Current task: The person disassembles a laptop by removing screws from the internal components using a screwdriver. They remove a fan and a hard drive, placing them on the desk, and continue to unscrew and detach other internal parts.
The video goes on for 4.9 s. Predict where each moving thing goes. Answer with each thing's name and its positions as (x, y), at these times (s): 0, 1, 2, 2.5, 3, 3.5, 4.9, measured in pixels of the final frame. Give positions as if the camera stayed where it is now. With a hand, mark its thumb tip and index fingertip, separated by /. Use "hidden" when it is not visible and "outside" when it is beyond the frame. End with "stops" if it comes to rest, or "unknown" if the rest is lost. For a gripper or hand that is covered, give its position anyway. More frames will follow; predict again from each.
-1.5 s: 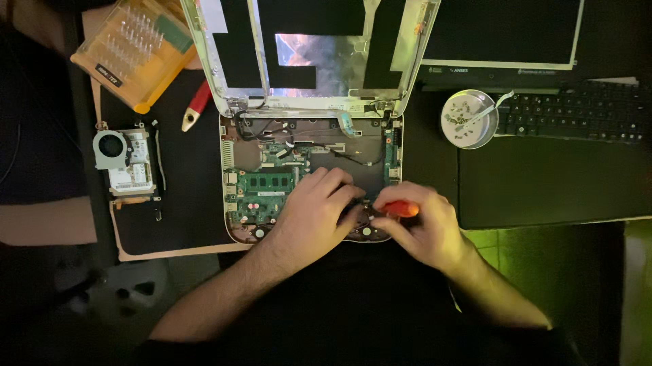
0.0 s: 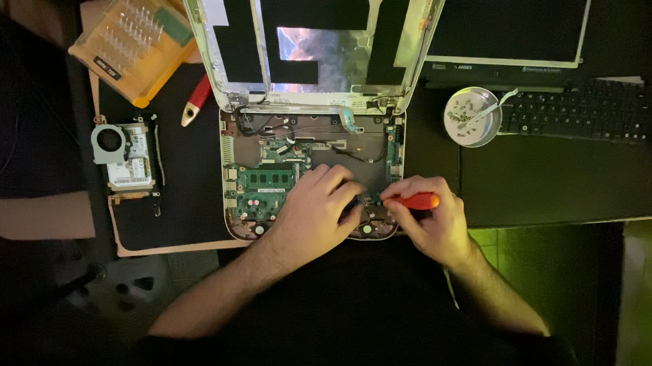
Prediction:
orange-red screwdriver: (410, 201) (393, 208) (397, 202) (403, 198) (406, 196) (404, 201) (398, 209)
right hand: (384, 200)/(403, 194) (387, 230)/(396, 194) (412, 209)/(398, 186) (423, 208)/(409, 185) (427, 206)/(413, 185) (423, 211)/(410, 187) (387, 219)/(388, 196)

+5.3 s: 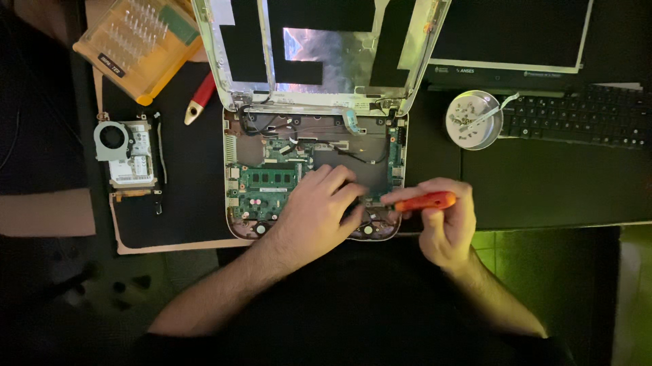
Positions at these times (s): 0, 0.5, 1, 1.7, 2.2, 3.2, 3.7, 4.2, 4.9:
orange-red screwdriver: (420, 202) (540, 148) (469, 135) (433, 119) (432, 120) (426, 115) (426, 112) (428, 114) (430, 108)
right hand: (435, 214)/(426, 188) (506, 137)/(514, 136) (438, 140)/(491, 105) (414, 119)/(442, 102) (411, 120)/(436, 104) (436, 114)/(439, 98) (460, 100)/(428, 87) (452, 103)/(432, 98) (460, 99)/(429, 89)

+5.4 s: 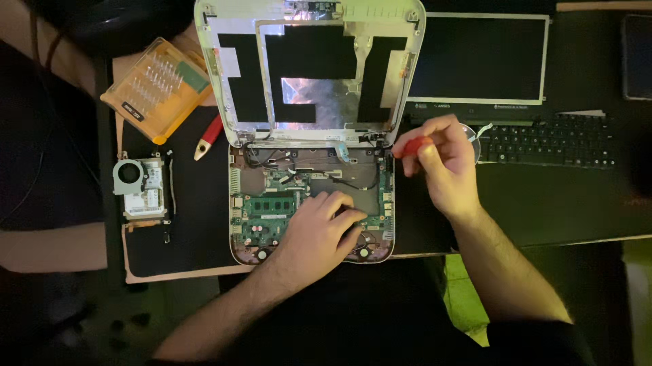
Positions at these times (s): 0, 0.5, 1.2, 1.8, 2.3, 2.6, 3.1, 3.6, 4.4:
orange-red screwdriver: (414, 146) (420, 140) (517, 150) (493, 170) (422, 207) (427, 200) (449, 196) (441, 224) (451, 198)
L-shaped green circuit board: (385, 199) (385, 199) (385, 199) (385, 199) (385, 199) (385, 199) (386, 204) (409, 221) (241, 219)
left hand: (359, 227)/(360, 220) (360, 228)/(360, 220) (360, 228)/(363, 216) (359, 228)/(363, 215) (359, 233)/(357, 220) (358, 234)/(357, 221) (357, 232)/(363, 224) (341, 218)/(359, 218) (218, 257)/(219, 241)
right hand: (424, 141)/(420, 133) (453, 132)/(421, 125) (495, 156)/(497, 145) (471, 168)/(476, 161) (405, 211)/(414, 198) (413, 203)/(411, 196) (439, 197)/(431, 203) (388, 221)/(422, 226) (424, 196)/(438, 199)

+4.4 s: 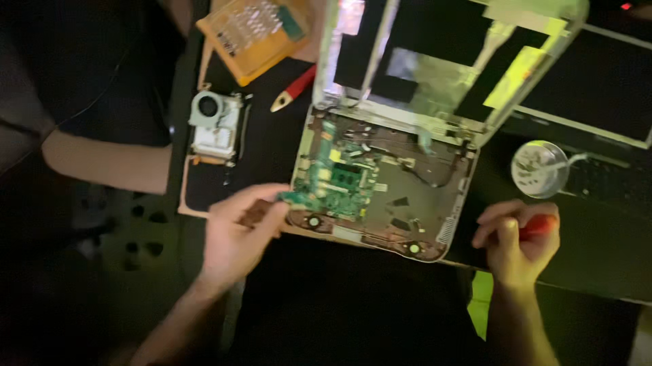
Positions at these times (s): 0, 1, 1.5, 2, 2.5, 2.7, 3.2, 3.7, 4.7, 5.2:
orange-red screwdriver: (536, 227) (522, 223) (496, 226) (415, 181) (434, 179) (433, 184) (422, 205) (395, 237) (379, 243) (389, 245)
L-shaped green circuit board: (319, 177) (271, 144) stops
thin black cable: (424, 180) (424, 180) (424, 180) (405, 166) (411, 156) (411, 153) (418, 172) stops
left hand: (285, 206)/(290, 191) (306, 183)/(307, 172) (303, 177)/(328, 166) (363, 163)/(359, 161) (371, 145)/(362, 144) (354, 142)/(353, 141) (295, 194)/(310, 185) (304, 200)/(317, 182) (310, 198)/(317, 195) (309, 197)/(316, 196)
right hand: (503, 215)/(520, 223) (499, 214)/(508, 224) (462, 215)/(486, 221) (418, 179)/(430, 180) (426, 175)/(436, 175) (411, 175)/(433, 181) (407, 214)/(405, 201) (373, 239)/(381, 231) (367, 250)/(376, 239) (389, 255)/(397, 236)

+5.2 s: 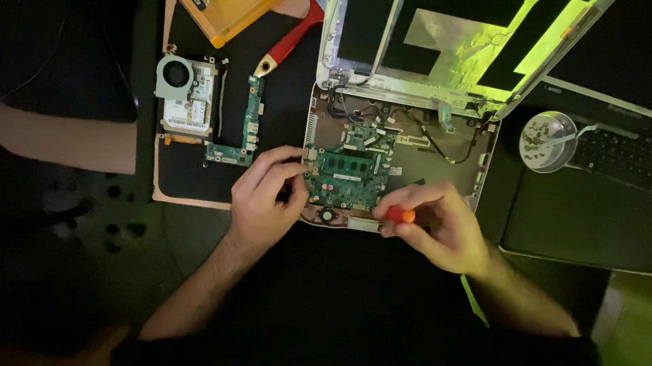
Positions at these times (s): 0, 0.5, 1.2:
right hand: (398, 226)/(405, 205) (403, 226)/(386, 215) (408, 214)/(384, 207)

